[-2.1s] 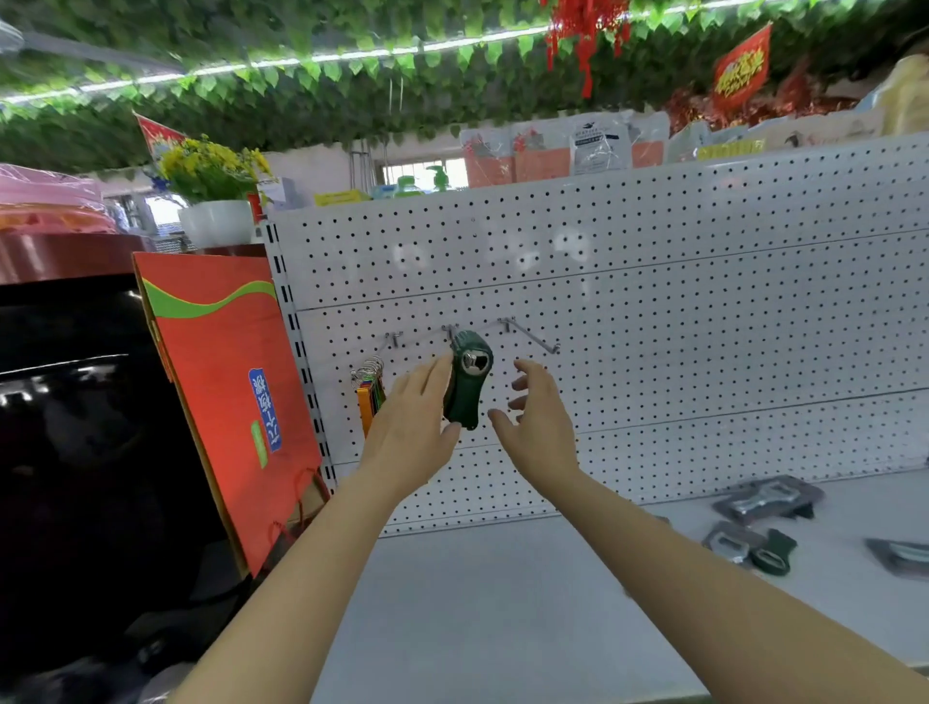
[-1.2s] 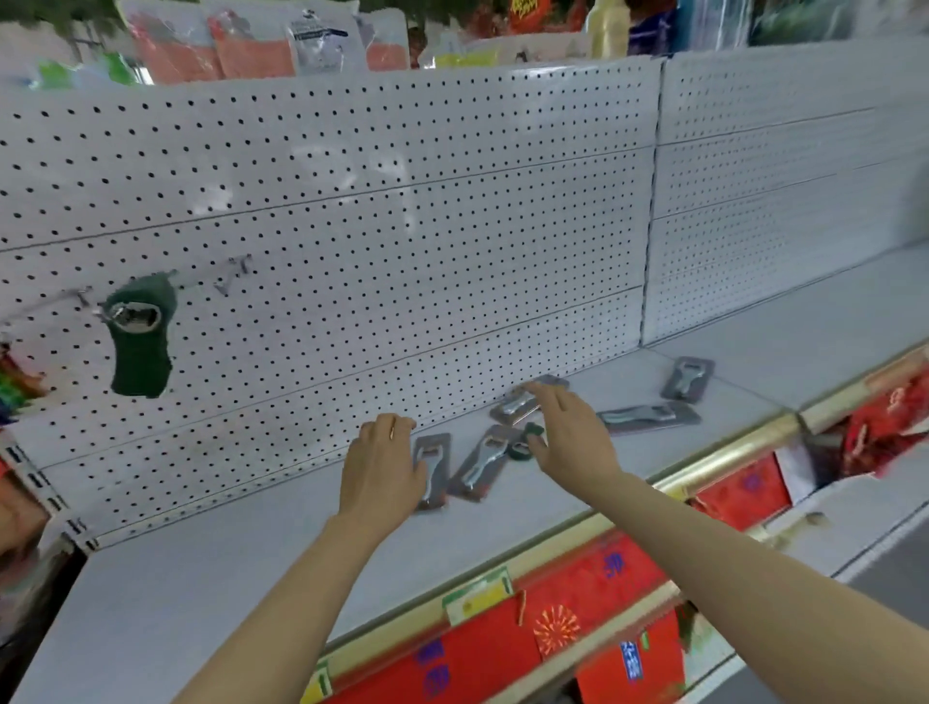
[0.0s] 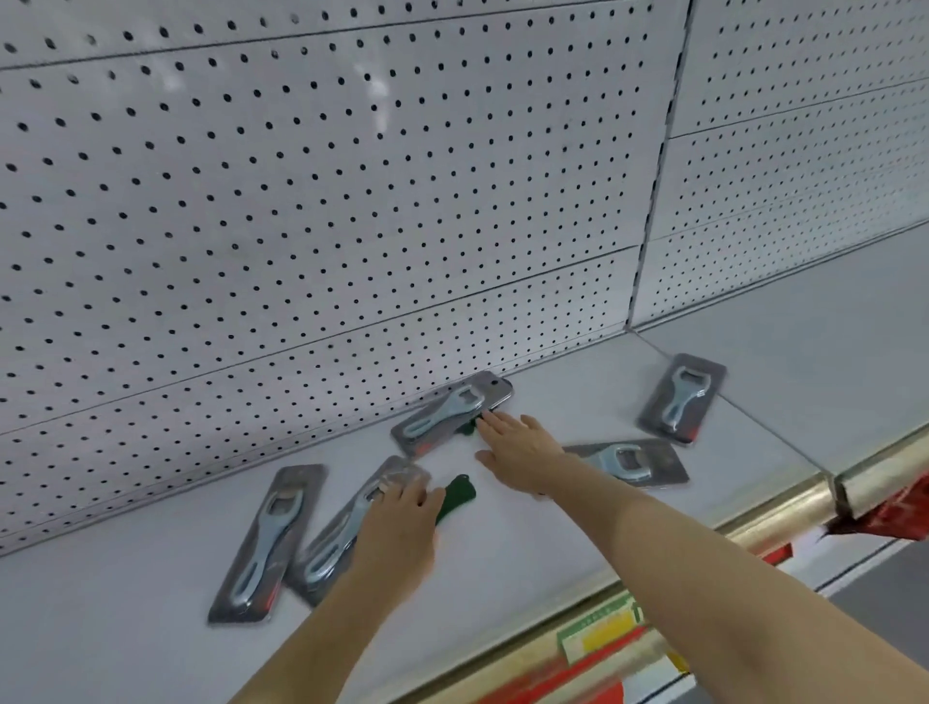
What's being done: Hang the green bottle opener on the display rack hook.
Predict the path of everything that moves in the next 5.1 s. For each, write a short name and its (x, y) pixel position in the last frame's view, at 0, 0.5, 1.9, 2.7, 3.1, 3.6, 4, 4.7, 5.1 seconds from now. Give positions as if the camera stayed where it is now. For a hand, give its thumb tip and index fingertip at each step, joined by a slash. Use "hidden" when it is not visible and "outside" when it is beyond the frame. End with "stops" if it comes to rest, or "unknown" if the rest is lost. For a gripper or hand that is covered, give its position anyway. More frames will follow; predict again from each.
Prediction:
green bottle opener: (453, 496) (443, 522) (364, 568) (150, 614) outside outside outside outside hidden
green bottle opener: (467, 427) (467, 427) (450, 492) (259, 561) outside outside outside outside hidden
left hand: (429, 514)/(440, 479) (413, 541)/(435, 498) (357, 597)/(350, 540) (96, 593)/(92, 553) outside unknown
right hand: (479, 448)/(478, 413) (504, 508)/(494, 479) (446, 485)/(428, 483) (292, 595)/(281, 553) outside outside outside outside outside

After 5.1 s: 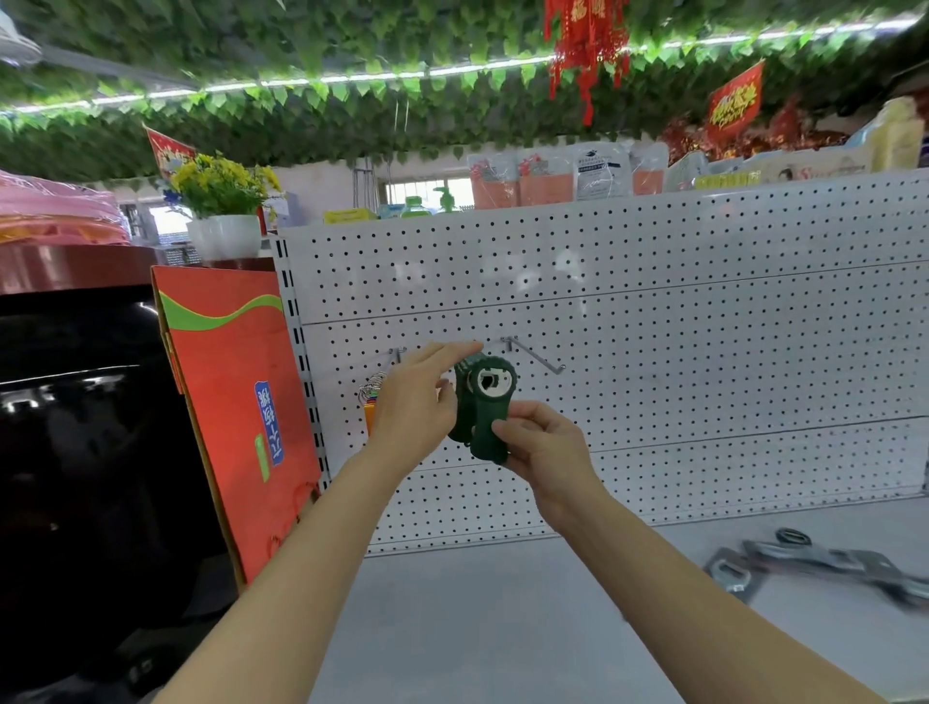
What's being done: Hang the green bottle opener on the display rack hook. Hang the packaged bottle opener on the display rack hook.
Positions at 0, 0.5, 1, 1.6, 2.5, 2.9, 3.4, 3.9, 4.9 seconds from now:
green bottle opener: (491, 408) (479, 409) (473, 402) stops
green bottle opener: (793, 537) (793, 537) (793, 537) (793, 537) (793, 537) (802, 537) (814, 513) (845, 474) (871, 452)
packaged light-blue bottle opener: outside outside outside outside outside outside outside outside (908, 502)
left hand: (437, 386)/(479, 343) (443, 397)/(480, 362) (467, 418)/(463, 356) (497, 531)/(480, 496) (812, 544)/(792, 531) (795, 531)/(782, 532) (823, 522)/(804, 510) (844, 466)/(827, 457) (824, 462)/(817, 425)
right hand: (494, 429)/(496, 414) (485, 426)/(487, 415) (514, 431)/(518, 414) (648, 493)/(649, 465) outside outside outside outside (913, 487)/outside

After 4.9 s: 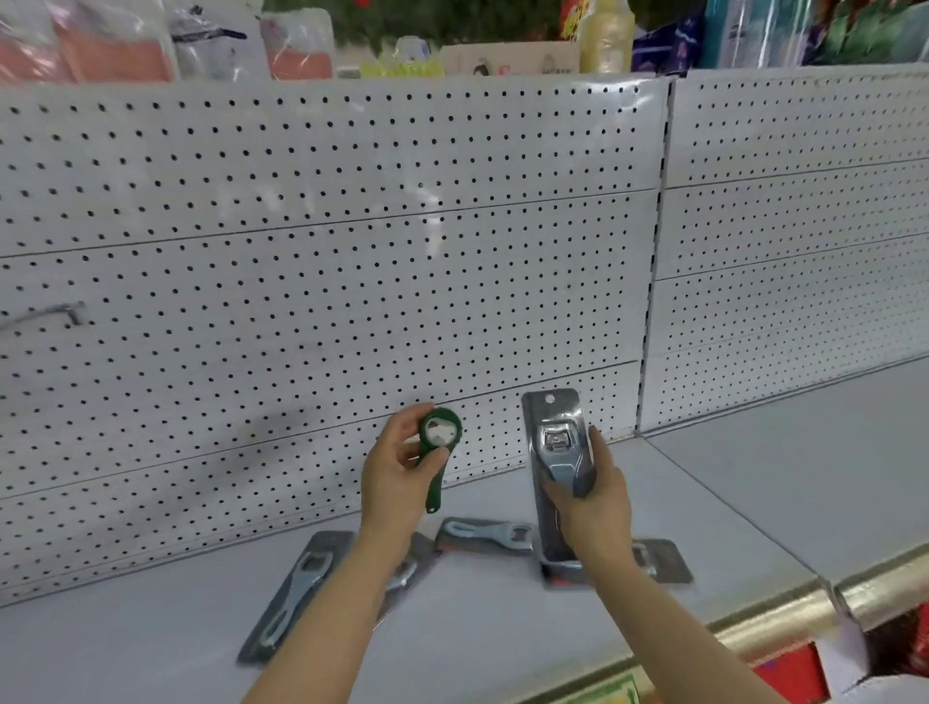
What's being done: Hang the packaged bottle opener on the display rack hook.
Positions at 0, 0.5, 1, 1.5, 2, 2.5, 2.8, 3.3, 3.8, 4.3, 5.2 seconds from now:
green bottle opener: (437, 456) (191, 530) outside outside outside outside outside stops
packaged light-blue bottle opener: (560, 473) (393, 521) (51, 604) outside outside outside outside outside outside outside outside
left hand: (445, 452)/(436, 409) (210, 515)/(169, 456) outside outside outside outside outside outside outside outside (188, 609)/(212, 505)
right hand: (542, 467)/(585, 424) (362, 557)/(419, 458) outside/(26, 538) outside outside outside outside outside outside outside/(10, 407) (344, 576)/(397, 489)

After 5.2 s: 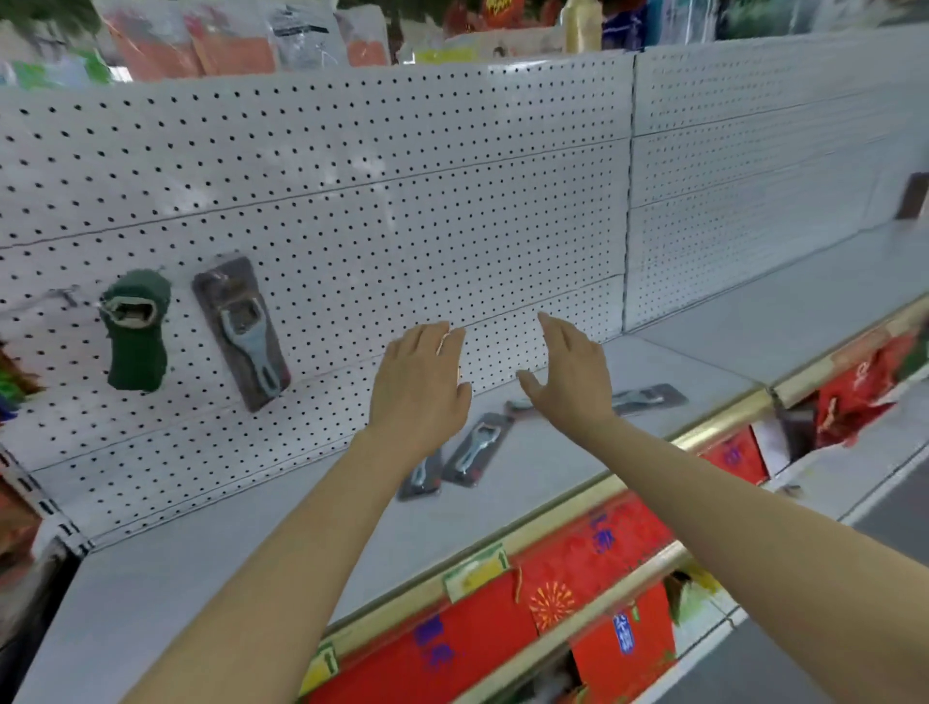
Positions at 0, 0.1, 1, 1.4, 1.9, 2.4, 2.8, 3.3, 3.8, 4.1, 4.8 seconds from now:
packaged light-blue bottle opener: (523, 408) (523, 408) (558, 405) (558, 407) (564, 399) (550, 361) (524, 376) (385, 370) (257, 352) (247, 353) (245, 348)
packaged light-blue bottle opener: (642, 399) (642, 399) (642, 399) (629, 405) (645, 389) (635, 356) (590, 370) (496, 418) (373, 436) (357, 432) (335, 404)
left hand: (463, 378)/(457, 326) (491, 381)/(485, 335) (559, 421)/(554, 383) (562, 419)/(567, 392) (569, 404)/(570, 381) (564, 365)/(529, 317) (539, 381)/(479, 321) (406, 371)/(299, 305) (288, 338)/(170, 280) (284, 344)/(166, 292) (276, 352)/(175, 296)
right hand: (521, 371)/(544, 317) (560, 375)/(580, 323) (667, 402)/(671, 372) (671, 414)/(655, 385) (676, 412)/(672, 380) (655, 341)/(661, 329) (621, 335)/(617, 320) (484, 347)/(485, 333) (363, 338)/(352, 324) (344, 335)/(334, 321) (314, 305)/(306, 294)

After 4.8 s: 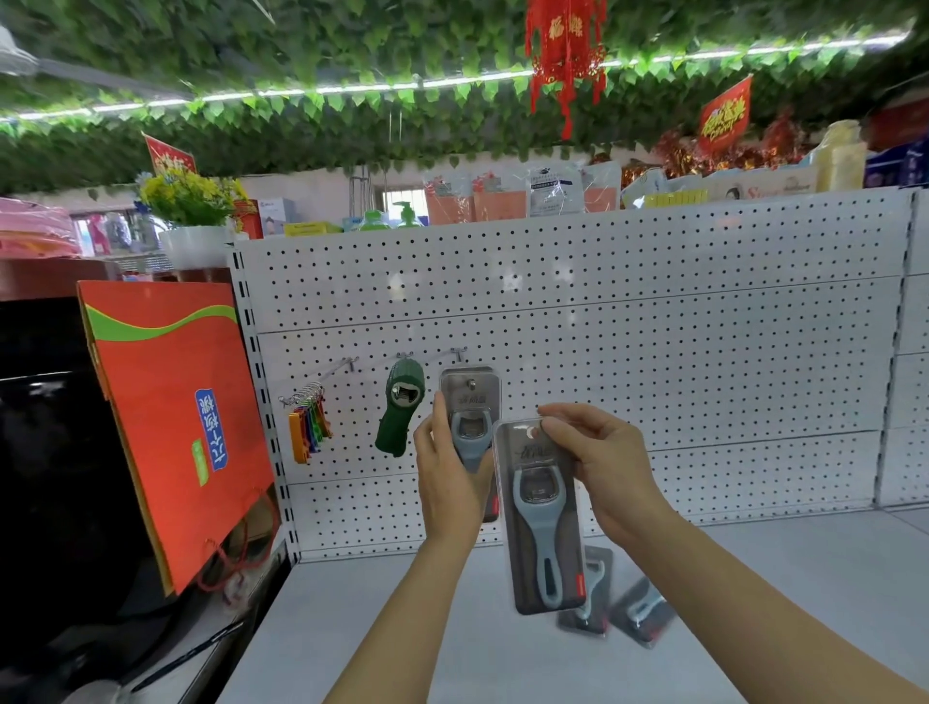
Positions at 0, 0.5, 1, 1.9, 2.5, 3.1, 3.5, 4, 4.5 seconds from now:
packaged light-blue bottle opener: (589, 592) (589, 592) (589, 592) (589, 592) (589, 592) (589, 592) (589, 592) (594, 587) (613, 596)
packaged light-blue bottle opener: (644, 610) (644, 610) (644, 610) (644, 610) (644, 610) (644, 610) (701, 610) (737, 624) (731, 615)
packaged light-blue bottle opener: (472, 440) (461, 390) hidden hidden hidden hidden hidden hidden hidden
packaged light-blue bottle opener: (541, 515) (500, 472) (481, 458) (474, 433) (469, 438) stops
left hand: (492, 448)/(436, 389) (444, 445)/(446, 375) (455, 447)/(450, 386) (474, 438)/(463, 382) (557, 601)/(560, 565) (674, 597)/(653, 591) (728, 598)/(681, 595) (619, 592)/(565, 565) (635, 609)/(588, 575)
right hand: (545, 422)/(541, 412) (505, 389)/(502, 379) (485, 378)/(484, 369) (497, 376)/(496, 369) (684, 516)/(683, 506) (740, 593)/(730, 586) (722, 582)/(726, 592) (746, 606)/(741, 585) (744, 604)/(740, 572)

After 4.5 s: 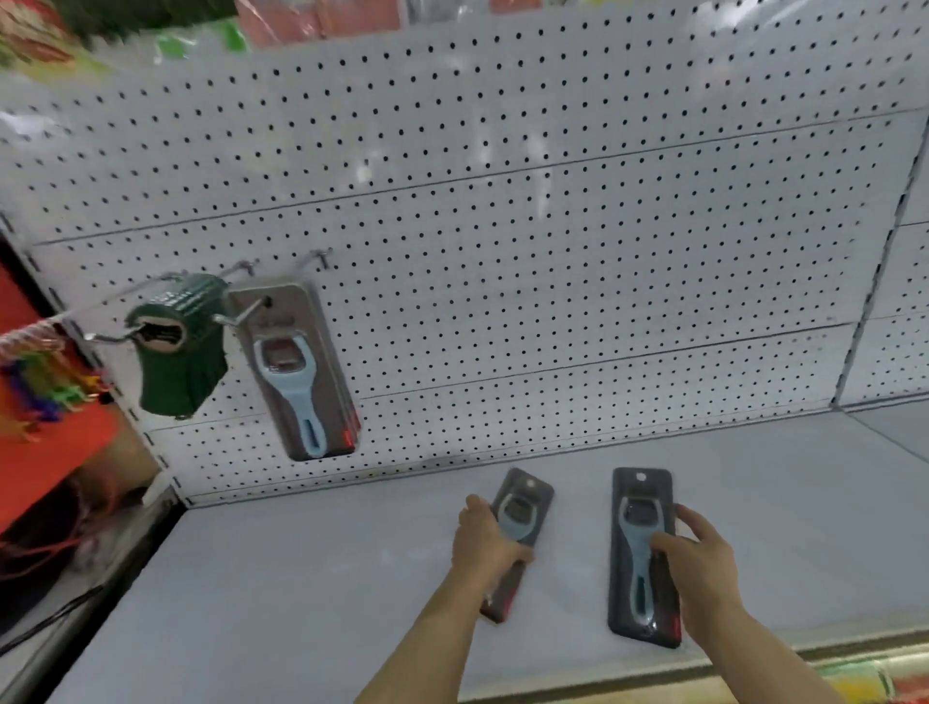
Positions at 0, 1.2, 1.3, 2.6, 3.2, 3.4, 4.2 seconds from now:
packaged light-blue bottle opener: (512, 541) (171, 528) (170, 513) (209, 409) hidden hidden hidden
packaged light-blue bottle opener: (643, 554) (419, 475) (412, 483) (329, 464) (268, 436) (279, 432) (277, 397)
left hand: (537, 552)/(492, 514) (263, 486)/(143, 423) (262, 471)/(143, 408) (237, 418)/(179, 348) (225, 435)/(213, 357) (239, 430)/(232, 358) (254, 414)/(242, 345)
right hand: (657, 547)/(660, 508) (388, 528)/(405, 423) (374, 533)/(394, 429) (298, 481)/(314, 384) (246, 441)/(252, 360) (256, 436)/(272, 358) (336, 409)/(360, 392)

